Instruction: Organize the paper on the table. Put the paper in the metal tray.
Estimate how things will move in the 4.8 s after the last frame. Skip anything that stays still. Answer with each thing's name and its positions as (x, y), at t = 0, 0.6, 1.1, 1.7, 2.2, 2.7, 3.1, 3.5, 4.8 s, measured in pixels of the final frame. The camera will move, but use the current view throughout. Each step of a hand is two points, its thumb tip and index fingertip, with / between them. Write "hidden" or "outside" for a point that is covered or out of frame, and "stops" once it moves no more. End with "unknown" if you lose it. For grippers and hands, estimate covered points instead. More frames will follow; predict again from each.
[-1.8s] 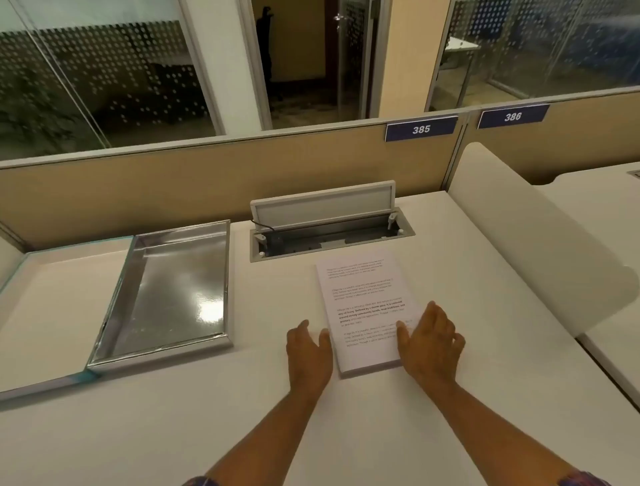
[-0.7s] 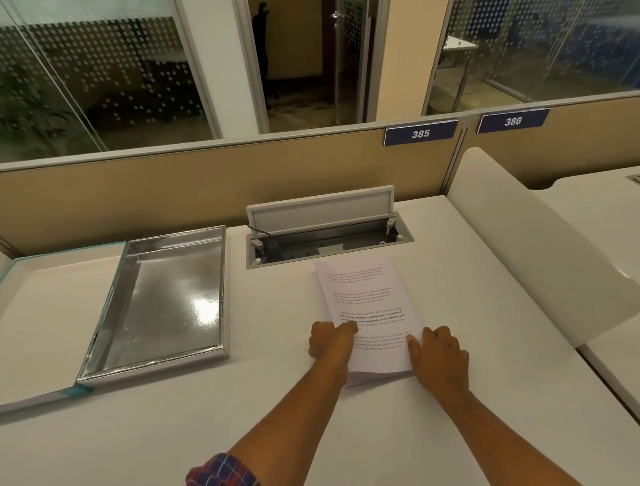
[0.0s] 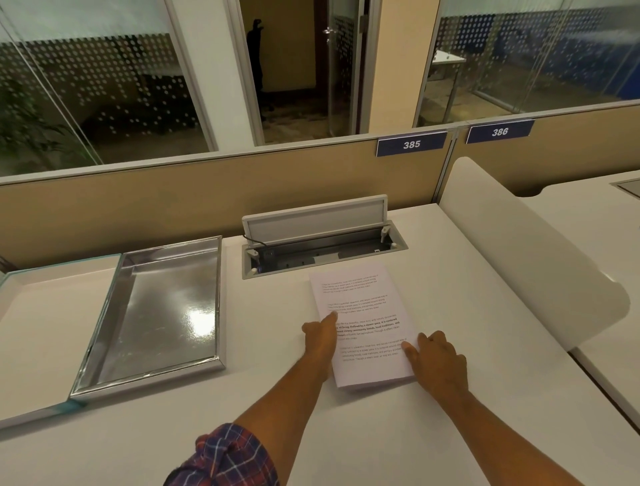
stack of printed paper: (362, 322) (367, 321) (317, 348) (266, 359) (264, 361) (260, 359) (268, 359) (272, 358) (161, 301)
left hand: (335, 316)/(329, 322) (338, 307)/(339, 304) (272, 328)/(281, 323) (211, 385)/(222, 365) (217, 388)/(220, 370) (209, 366)/(203, 342) (214, 379)/(211, 361) (224, 387)/(220, 370) (121, 321)/(131, 316)
right hand: (407, 342)/(421, 349) (410, 323)/(425, 322) (356, 322)/(344, 335) (326, 334)/(321, 322) (319, 349)/(313, 335) (305, 354)/(321, 312) (310, 364)/(313, 334) (313, 369)/(311, 344) (195, 296)/(205, 295)

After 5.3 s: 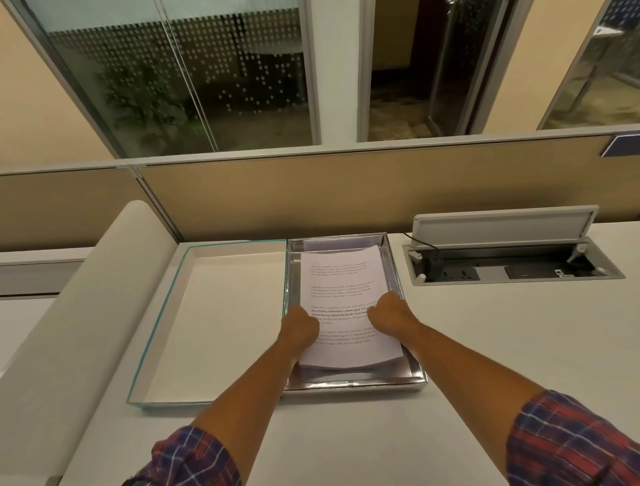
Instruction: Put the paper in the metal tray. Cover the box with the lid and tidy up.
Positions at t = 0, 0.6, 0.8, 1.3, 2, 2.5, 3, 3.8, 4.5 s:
teal and white box lid: (220, 318) (220, 318) (220, 318) (220, 318) (217, 293) (305, 275) (332, 288) (343, 298) (343, 302)
left hand: (310, 321)/(310, 312) (298, 326)/(297, 316) (246, 345)/(227, 330) (211, 394)/(186, 419) (232, 364)/(177, 351) (321, 353)/(293, 314) (350, 386)/(352, 336) (279, 350)/(288, 359) (294, 317)/(271, 308)
right hand: (370, 309)/(374, 309) (356, 385)/(374, 341) (362, 397)/(375, 354) (375, 392)/(376, 356) (370, 390)/(376, 357) (371, 345)/(377, 321) (408, 314)/(410, 316) (421, 351)/(417, 371) (406, 350)/(424, 344)

